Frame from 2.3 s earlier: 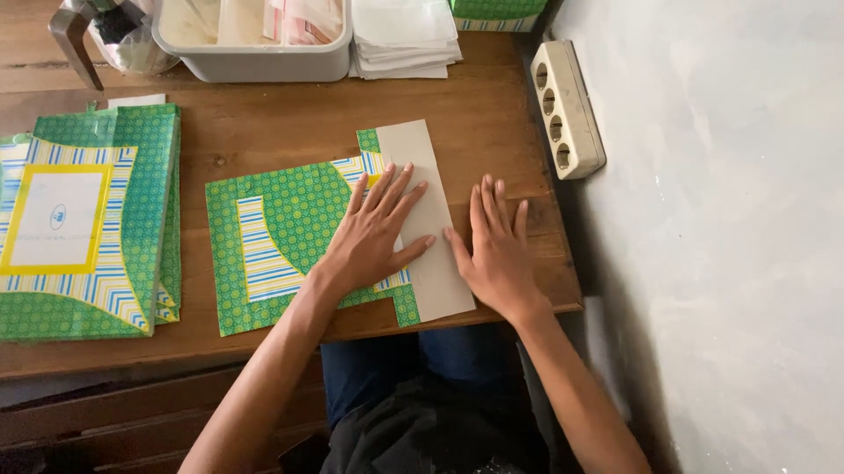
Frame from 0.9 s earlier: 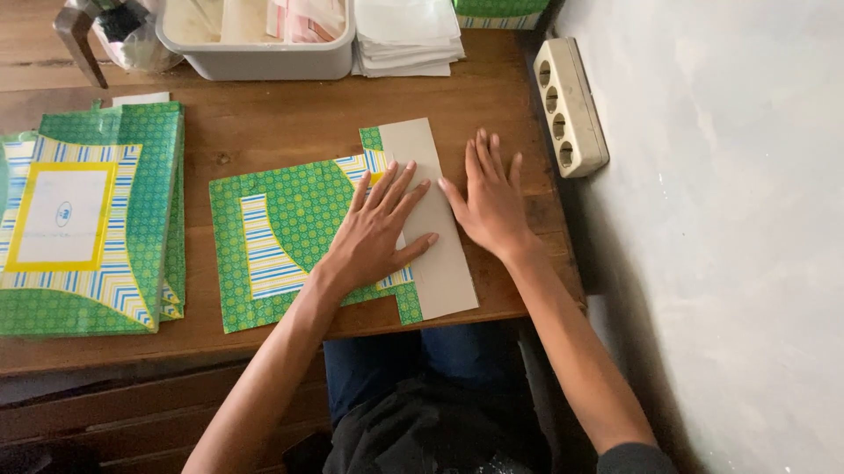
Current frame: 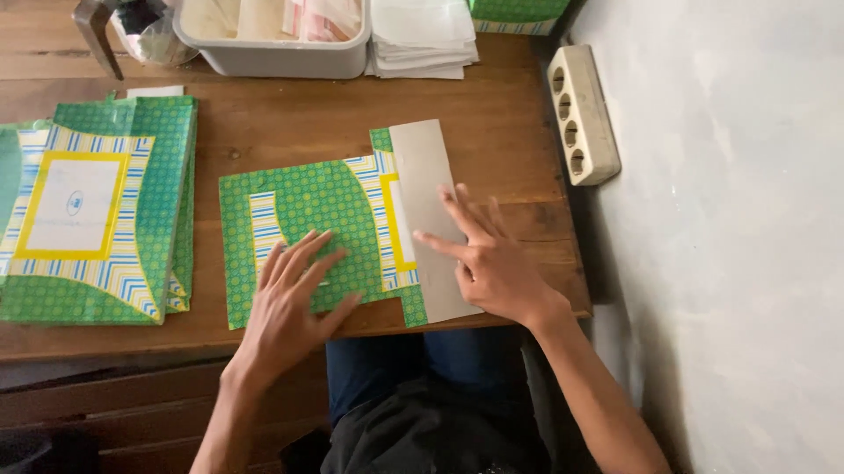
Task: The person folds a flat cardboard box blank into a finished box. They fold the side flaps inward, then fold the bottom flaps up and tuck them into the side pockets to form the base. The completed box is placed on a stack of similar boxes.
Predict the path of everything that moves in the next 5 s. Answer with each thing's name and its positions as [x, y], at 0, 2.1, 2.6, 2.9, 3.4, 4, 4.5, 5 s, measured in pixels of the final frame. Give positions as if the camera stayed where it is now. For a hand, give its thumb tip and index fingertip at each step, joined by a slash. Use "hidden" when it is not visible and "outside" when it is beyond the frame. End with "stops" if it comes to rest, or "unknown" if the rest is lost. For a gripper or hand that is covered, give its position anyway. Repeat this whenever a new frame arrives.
green patterned cardboard box blank: [353, 234] [378, 169] [388, 165] [388, 173] stops
right hand: [468, 261]/[420, 242] [404, 281]/[412, 261] [439, 296]/[442, 263] [484, 291]/[484, 288] [492, 286]/[501, 275] [439, 307]/[452, 271] [430, 313]/[423, 289] [457, 319]/[451, 288]

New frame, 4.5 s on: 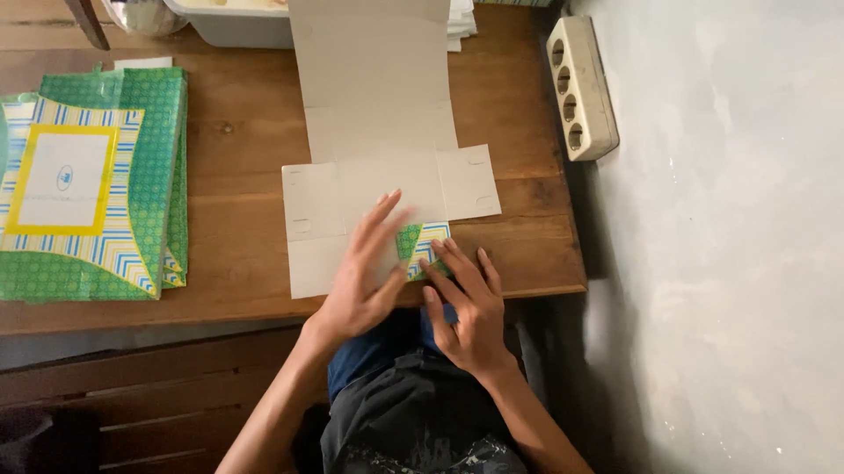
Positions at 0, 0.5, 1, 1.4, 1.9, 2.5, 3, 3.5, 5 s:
left hand: [401, 269]/[412, 209] [427, 266]/[436, 233] [425, 267]/[436, 232] [426, 267]/[437, 232] [428, 269]/[435, 232] [426, 270]/[436, 233] [425, 270]/[436, 233] [427, 267]/[435, 233] [328, 301]/[279, 263]
right hand: [427, 287]/[420, 264] [454, 294]/[448, 263] [444, 264]/[474, 212] [435, 221]/[470, 171] [450, 270]/[477, 222] [438, 230]/[471, 185] [445, 247]/[479, 199] [450, 246]/[470, 201] [394, 280]/[351, 245]

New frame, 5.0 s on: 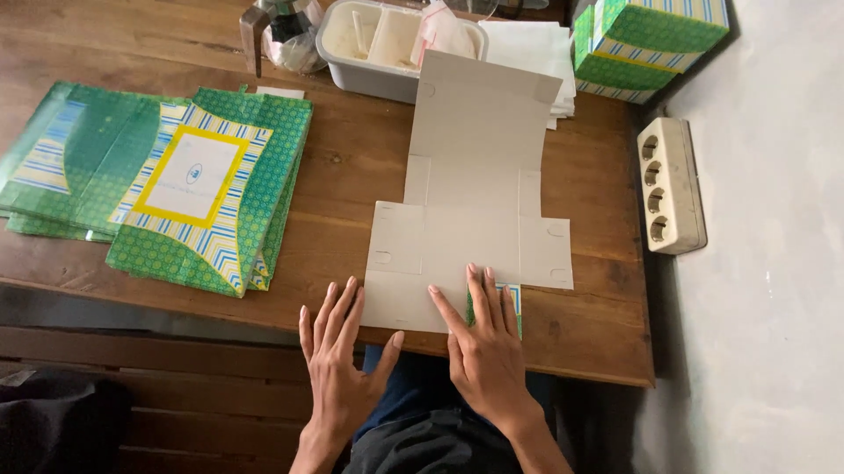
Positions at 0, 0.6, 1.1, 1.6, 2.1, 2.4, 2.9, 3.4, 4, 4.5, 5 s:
left hand: [399, 335]/[364, 289] [446, 348]/[416, 289] [468, 355]/[461, 305] [454, 350]/[463, 311] [437, 301]/[436, 229] [435, 282]/[437, 217] [428, 327]/[437, 221] [433, 276]/[437, 221] [429, 327]/[437, 221] [433, 281]/[437, 222] [433, 308]/[437, 222]
right hand: [462, 329]/[432, 286] [459, 318]/[469, 272] [483, 344]/[483, 268] [458, 321]/[450, 281] [450, 321]/[448, 283] stops

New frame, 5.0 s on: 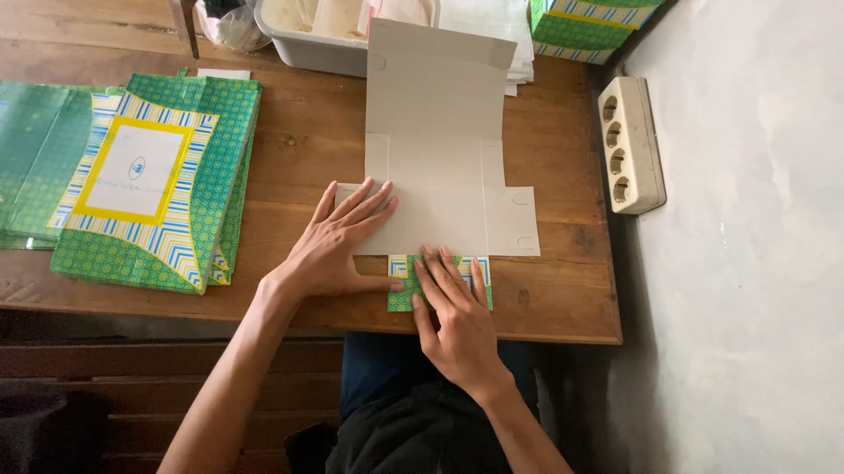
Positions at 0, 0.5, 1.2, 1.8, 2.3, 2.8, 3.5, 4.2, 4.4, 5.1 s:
green patterned cardboard box blank: [437, 169] [436, 168] [443, 172] [448, 162] [448, 163] [449, 161] [451, 158] stops
left hand: [400, 288]/[397, 200] [398, 317]/[398, 206] [383, 297]/[401, 259] [372, 265]/[361, 257] [389, 244]/[373, 215] [393, 242]/[392, 225] [488, 280]/[429, 219] [493, 271]/[487, 225] [494, 280]/[489, 226] [457, 282]/[462, 206]
right hand: [414, 298]/[413, 260] [414, 297]/[411, 260] [498, 295]/[461, 257] [515, 262]/[524, 256] [500, 243]/[530, 260] [497, 244]/[527, 248] [513, 241]/[525, 231] [515, 248]/[520, 237] [510, 244]/[528, 221] [465, 265]/[468, 224]

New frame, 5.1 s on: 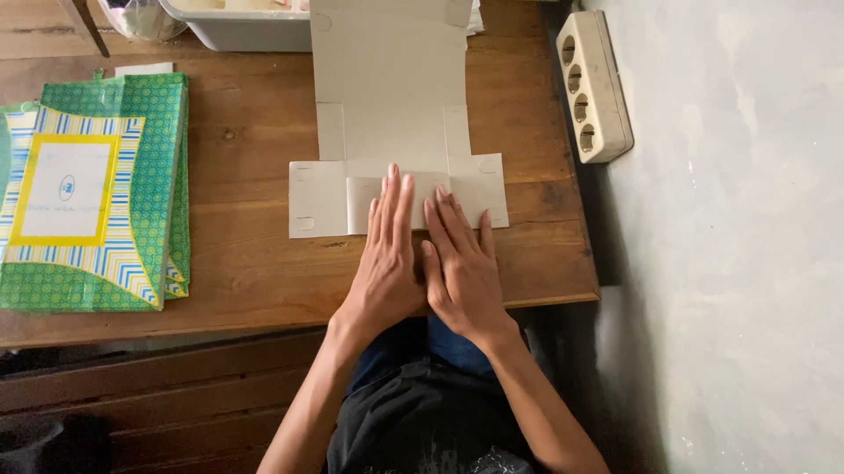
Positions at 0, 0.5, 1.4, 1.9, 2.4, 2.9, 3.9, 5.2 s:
left hand: [422, 261]/[412, 182] [455, 274]/[426, 200] [465, 271]/[425, 202] [459, 274]/[425, 200] [465, 273]/[423, 202] [460, 272]/[424, 201] [447, 281]/[408, 191] [355, 227]/[332, 164]
right hand: [423, 244]/[423, 200] [448, 224]/[459, 187] [438, 177]/[468, 141] [441, 215]/[474, 173] [438, 178]/[473, 139] [442, 221]/[474, 178] [434, 221]/[428, 181] [378, 252]/[370, 214]

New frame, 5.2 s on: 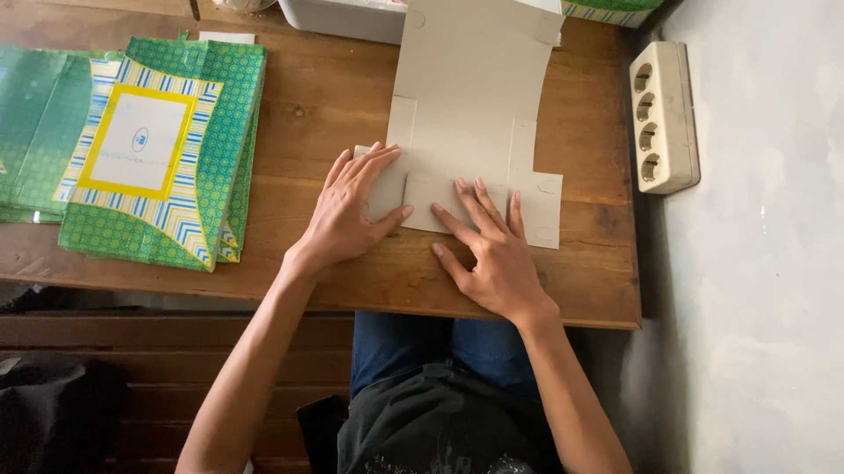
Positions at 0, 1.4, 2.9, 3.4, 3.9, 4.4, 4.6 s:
left hand: [411, 220]/[399, 154] [409, 239]/[392, 178] [409, 243]/[392, 177] [399, 195]/[386, 164] [431, 264]/[401, 168] [387, 233]/[395, 203] [391, 246]/[403, 229]
right hand: [432, 247]/[430, 210] [433, 247]/[430, 215] [433, 248]/[429, 214] [433, 248]/[428, 214] [511, 217]/[522, 189] [549, 229]/[555, 213] [558, 229]/[564, 221]

